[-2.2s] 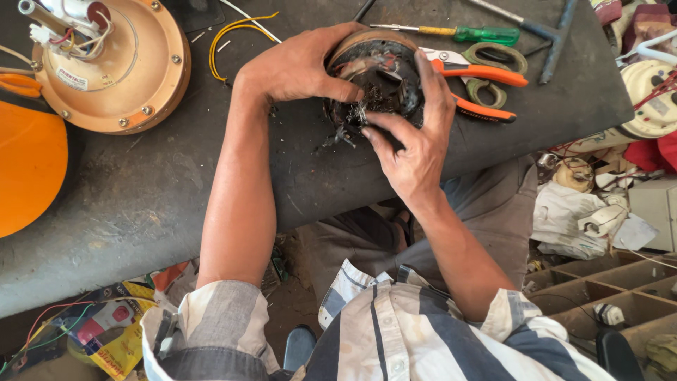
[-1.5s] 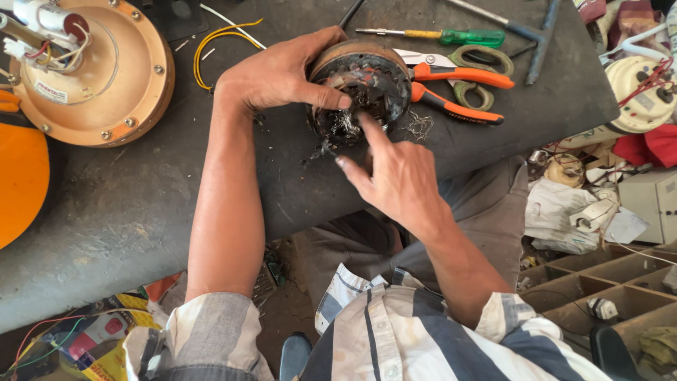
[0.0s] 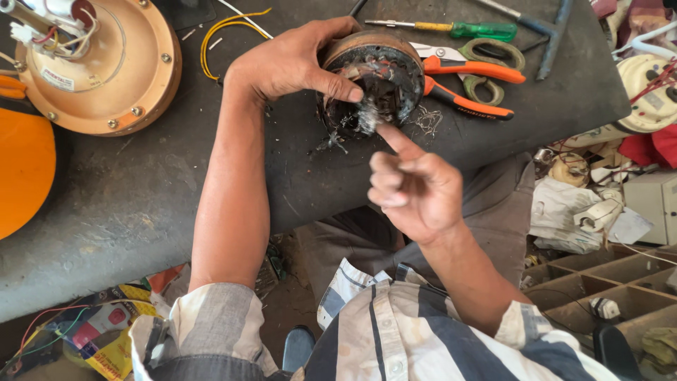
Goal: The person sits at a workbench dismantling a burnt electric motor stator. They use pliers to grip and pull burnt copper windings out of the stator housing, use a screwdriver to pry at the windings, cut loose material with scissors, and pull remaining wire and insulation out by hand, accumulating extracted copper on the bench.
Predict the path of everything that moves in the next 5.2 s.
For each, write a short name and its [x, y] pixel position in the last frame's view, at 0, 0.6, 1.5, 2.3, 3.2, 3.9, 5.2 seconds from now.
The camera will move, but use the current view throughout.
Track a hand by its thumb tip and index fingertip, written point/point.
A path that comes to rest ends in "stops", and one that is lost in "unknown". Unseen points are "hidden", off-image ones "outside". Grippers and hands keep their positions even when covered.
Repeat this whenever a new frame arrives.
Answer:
green-handled scissors: [465, 62] [465, 62] [465, 62] [465, 62] [465, 62] [539, 104] [430, 164]
left hand: [357, 102]/[363, 37] [362, 99]/[366, 33] [357, 94]/[361, 27] [362, 85]/[364, 41] [369, 57]/[363, 28] [369, 40]/[356, 45] [387, 48]/[374, 30]
right hand: [410, 164]/[376, 126] [420, 154]/[379, 123] [354, 196]/[380, 116] [518, 120]/[521, 94] [508, 79]/[491, 30] [540, 153]/[559, 90] [435, 205]/[427, 163]

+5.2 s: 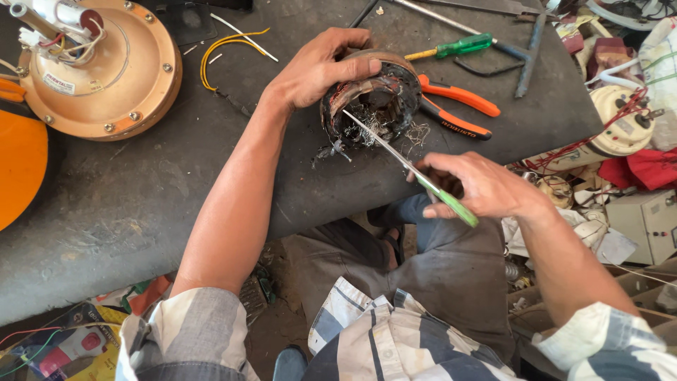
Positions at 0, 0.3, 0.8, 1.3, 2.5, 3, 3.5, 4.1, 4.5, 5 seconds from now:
burnt motor stator: [370, 97] [371, 95] [370, 93] [369, 94] [367, 93] [371, 99] [373, 100] [382, 104] stops
green-handled scissors: [417, 175] [422, 172] [417, 177] [414, 173] [474, 82] stops
left hand: [375, 69]/[363, 54] [373, 62]/[363, 35] [371, 60]/[359, 36] [368, 56]/[354, 33] [367, 59]/[359, 53] [369, 73]/[368, 50] [362, 49]/[382, 63] [358, 78]/[378, 69] [364, 121]/[394, 80] [376, 99]/[383, 74]
right hand: [425, 218]/[416, 178] [423, 202]/[413, 177] [421, 213]/[411, 192] [418, 206]/[405, 192] [388, 138]/[367, 118] [384, 104]/[386, 96] [397, 102]/[420, 75] [407, 113]/[425, 68] [409, 119]/[417, 73] [406, 112]/[420, 68]

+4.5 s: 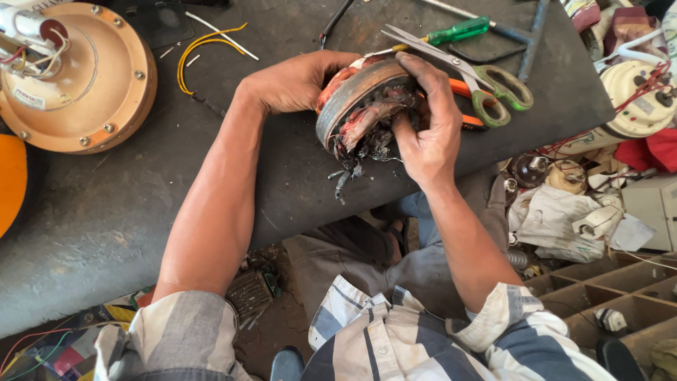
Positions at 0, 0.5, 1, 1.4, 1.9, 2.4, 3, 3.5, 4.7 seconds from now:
left hand: [354, 119]/[384, 73] [364, 96]/[372, 68] [363, 82]/[385, 43] [351, 57]/[373, 38] [355, 67]/[383, 50] [330, 8]/[377, 60] [355, 87]/[358, 56] [348, 52]/[364, 35] [362, 112]/[367, 60]
right hand: [400, 115]/[405, 67] [397, 108]/[409, 61] [397, 111]/[411, 64] [397, 113]/[411, 66] [403, 119]/[408, 73] [402, 119]/[411, 73] [400, 119]/[408, 73] [398, 113]/[408, 66] [387, 115]/[407, 71]

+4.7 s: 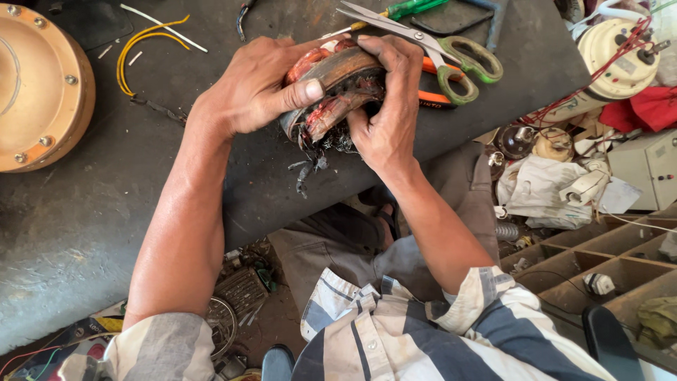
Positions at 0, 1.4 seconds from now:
burnt motor stator: [334, 91] [308, 78]
left hand: [321, 97]/[328, 39] [295, 57]/[322, 8]
right hand: [354, 97]/[366, 47] [346, 157]/[335, 126]

